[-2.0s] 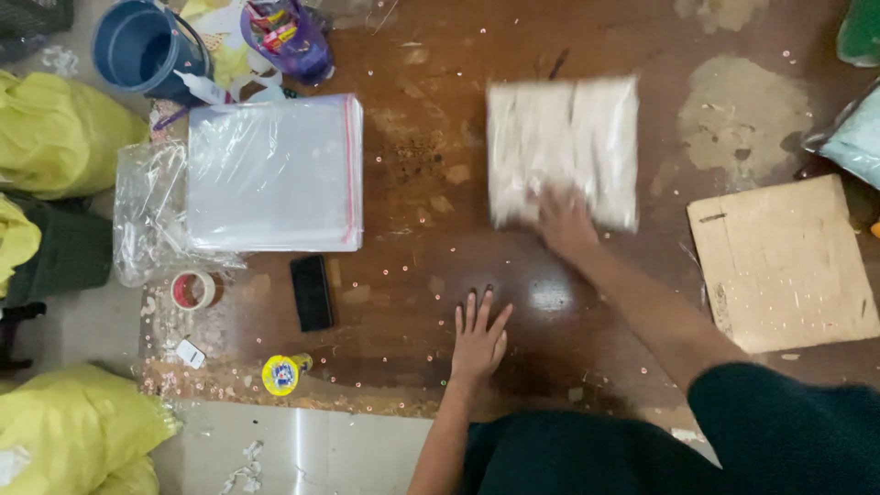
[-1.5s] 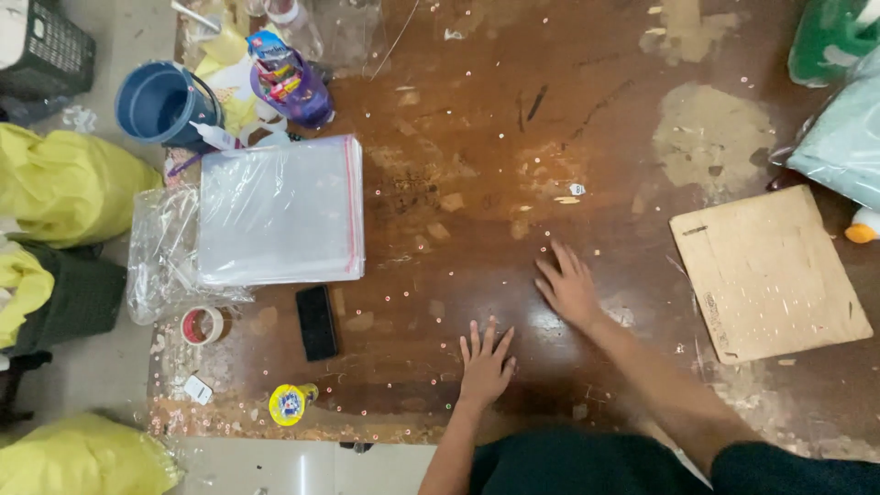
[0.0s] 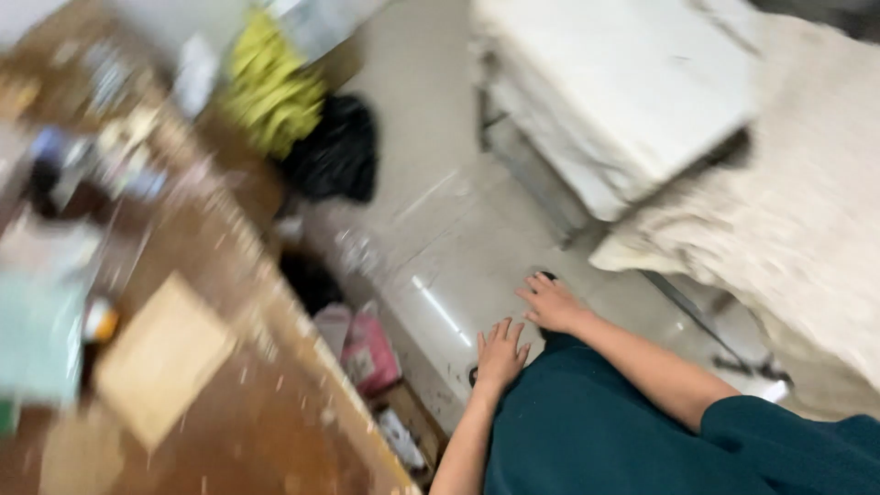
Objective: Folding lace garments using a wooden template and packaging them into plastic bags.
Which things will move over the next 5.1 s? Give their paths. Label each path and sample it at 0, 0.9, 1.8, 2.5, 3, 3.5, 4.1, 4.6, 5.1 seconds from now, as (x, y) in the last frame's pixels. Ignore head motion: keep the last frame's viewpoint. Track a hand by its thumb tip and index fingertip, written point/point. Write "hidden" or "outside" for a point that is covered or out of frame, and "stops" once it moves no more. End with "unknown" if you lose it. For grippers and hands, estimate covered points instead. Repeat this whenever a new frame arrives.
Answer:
beige lace garment: (797, 206) outside (831, 176) (468, 354) (309, 449) outside outside outside (220, 477)
left hand: (528, 344)/(522, 324) (817, 136)/(798, 126) (627, 158)/(622, 165) outside outside outside outside outside outside
right hand: (526, 315)/(519, 294) outside outside (522, 204)/(526, 208) (250, 240)/(234, 217) outside outside (210, 358)/(222, 352) (237, 320)/(252, 317)

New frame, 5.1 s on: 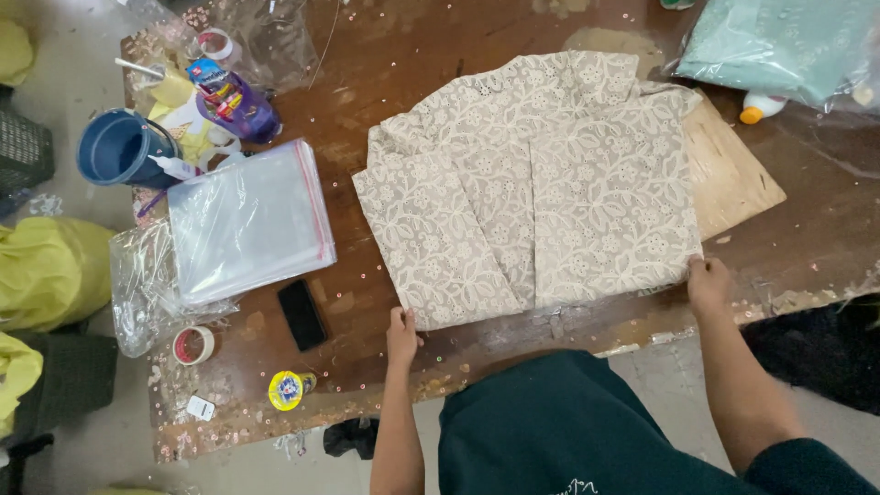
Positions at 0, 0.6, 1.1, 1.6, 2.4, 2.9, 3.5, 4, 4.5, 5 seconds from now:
beige lace garment: (533, 195) (514, 218) (513, 223) (513, 223) (513, 223) (513, 223) (513, 223) (503, 228) (510, 223) (541, 215)
wooden template board: (726, 172) (726, 172) (716, 150) (702, 166) (587, 223) (481, 138) (475, 143) (488, 126) stops
left hand: (408, 310)/(411, 315) (474, 299)/(459, 280) (558, 294)/(553, 269) (558, 290)/(553, 264) (503, 265)/(504, 259) (445, 193)/(436, 186) (401, 273)/(403, 263) (387, 326)/(375, 317) (391, 320)/(371, 314) (497, 302)/(495, 267)
right hand: (698, 258)/(692, 270) (649, 244)/(660, 234) (712, 171)/(725, 170) (705, 178)/(754, 185) (644, 232)/(654, 234) (537, 159)/(543, 147) (486, 216)/(487, 189) (485, 217)/(481, 192) (404, 275)/(397, 258) (463, 247)/(457, 223)

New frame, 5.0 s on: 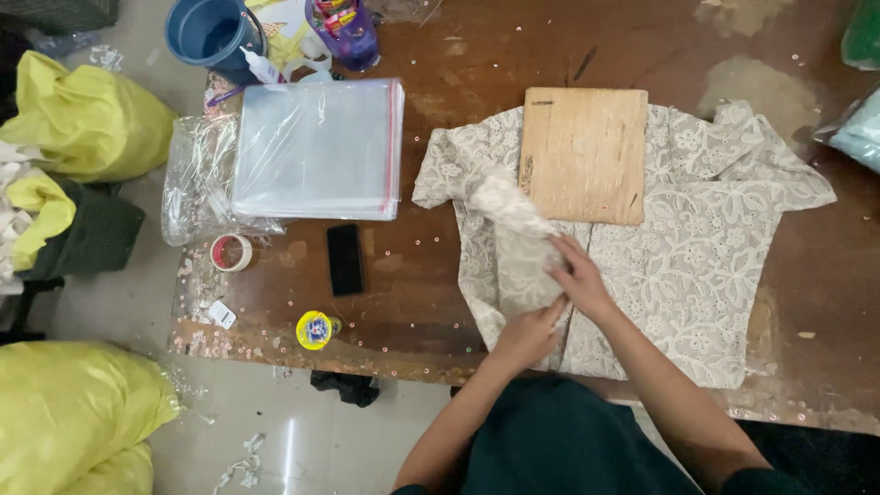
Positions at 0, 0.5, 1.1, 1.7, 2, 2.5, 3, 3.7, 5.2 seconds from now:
beige lace garment: (619, 247) (619, 241) (634, 241) (640, 246) (641, 243) (637, 244) (640, 239) (638, 242) (653, 250)
left hand: (556, 330)/(565, 293) (493, 294)/(490, 281) (526, 318)/(519, 284) (574, 347)/(575, 321) (544, 373)/(538, 332) (521, 357)/(543, 335) (537, 371)/(554, 349) (572, 351)/(572, 317) (576, 386)/(579, 355)
right hand: (543, 264)/(543, 235) (515, 235)/(515, 218) (506, 201)/(512, 180) (568, 338)/(568, 332) (563, 341)/(576, 350) (568, 335)/(569, 337) (580, 357)/(583, 357) (551, 229)/(542, 221) (608, 358)/(611, 358)

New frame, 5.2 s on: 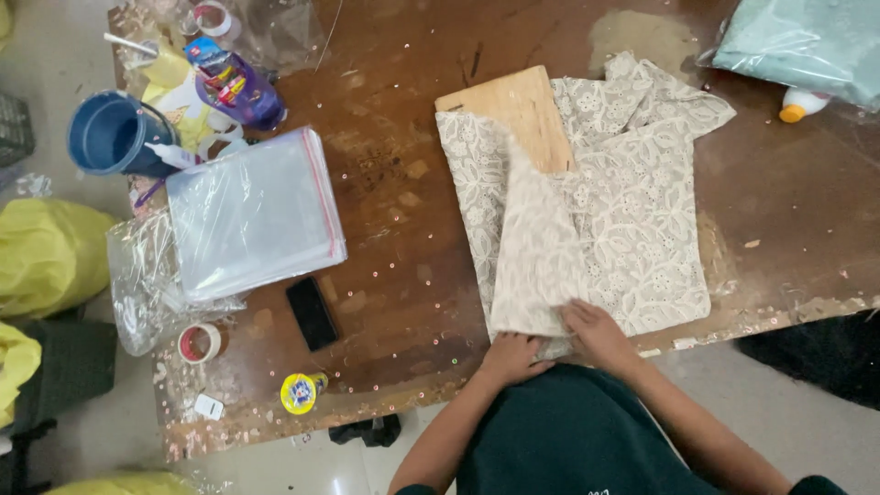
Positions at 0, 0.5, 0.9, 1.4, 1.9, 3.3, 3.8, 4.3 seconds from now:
beige lace garment: (591, 213) (574, 217) (571, 207) (562, 202) (567, 207) (532, 210) (536, 213) (502, 233)
left hand: (554, 365)/(551, 334) (498, 264)/(496, 244) (455, 158)/(436, 151) (437, 136)/(429, 136) (503, 260)/(494, 237) (514, 292)/(503, 273) (605, 284)/(591, 283) (543, 331)/(536, 329)
right hand: (570, 331)/(572, 330) (570, 300)/(563, 290) (571, 161)/(571, 150) (537, 159)/(544, 137) (497, 299)/(497, 266) (543, 269)/(535, 260) (646, 186)/(642, 187) (470, 235)/(469, 198)

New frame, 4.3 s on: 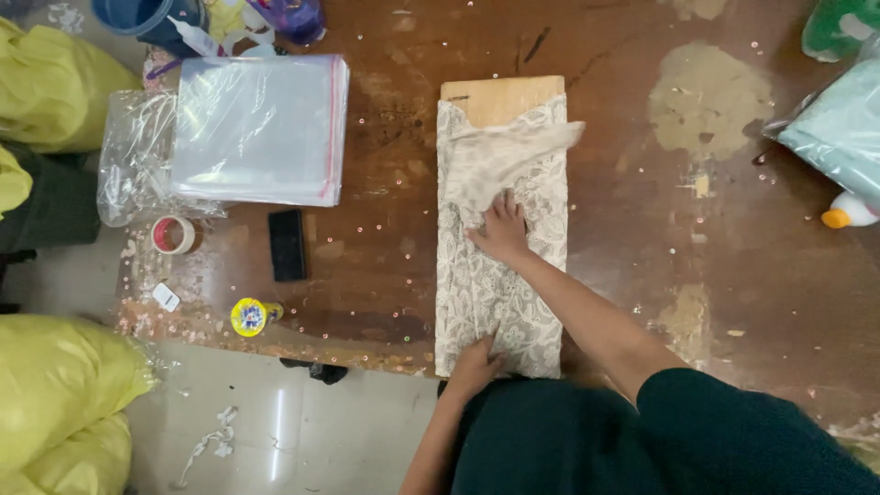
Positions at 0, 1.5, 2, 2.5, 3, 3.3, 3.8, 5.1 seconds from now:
beige lace garment: (502, 241) (499, 222) (504, 219) (504, 219) (504, 219) (504, 219) (496, 210) (489, 217)
left hand: (504, 353)/(499, 347) (500, 345)/(503, 327) (395, 221)/(383, 214) (392, 233)/(391, 236) (352, 311)/(358, 313) (389, 220)/(413, 219) (361, 173)/(362, 166) (554, 141)/(541, 108)
right hand: (468, 233)/(482, 195) (509, 375)/(508, 334) (503, 373)/(505, 332) (501, 370)/(502, 328) (508, 372)/(505, 328) (513, 375)/(504, 329) (538, 326)/(541, 307) (486, 240)/(496, 221)

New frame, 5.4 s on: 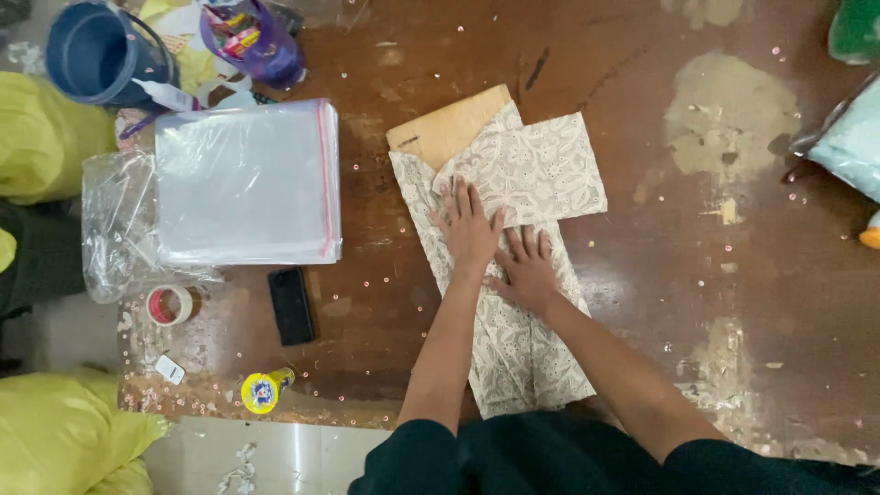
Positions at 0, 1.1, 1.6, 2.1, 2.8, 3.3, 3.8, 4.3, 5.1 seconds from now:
beige lace garment: (495, 261) (521, 282) (521, 209) (517, 200) (524, 295) (523, 302) (524, 291) (520, 290) (519, 298)
wooden template board: (445, 128) (445, 128) (445, 128) (492, 110) (529, 408) (545, 420) (546, 403) stops
left hand: (502, 212)/(473, 190) (459, 356)/(486, 339) (455, 233)/(450, 235) (444, 185)/(425, 187) (458, 343)/(468, 335) (467, 365)/(452, 346) (479, 361)/(459, 344) (471, 351)/(467, 341) (533, 280)/(540, 254)
right hand: (485, 283)/(492, 249) (581, 348)/(555, 328) (580, 232)/(587, 248) (567, 197)/(585, 196) (601, 298)/(585, 279) (586, 321)/(589, 289) (605, 332)/(615, 316) (594, 342)/(594, 338) (573, 271)/(571, 270)

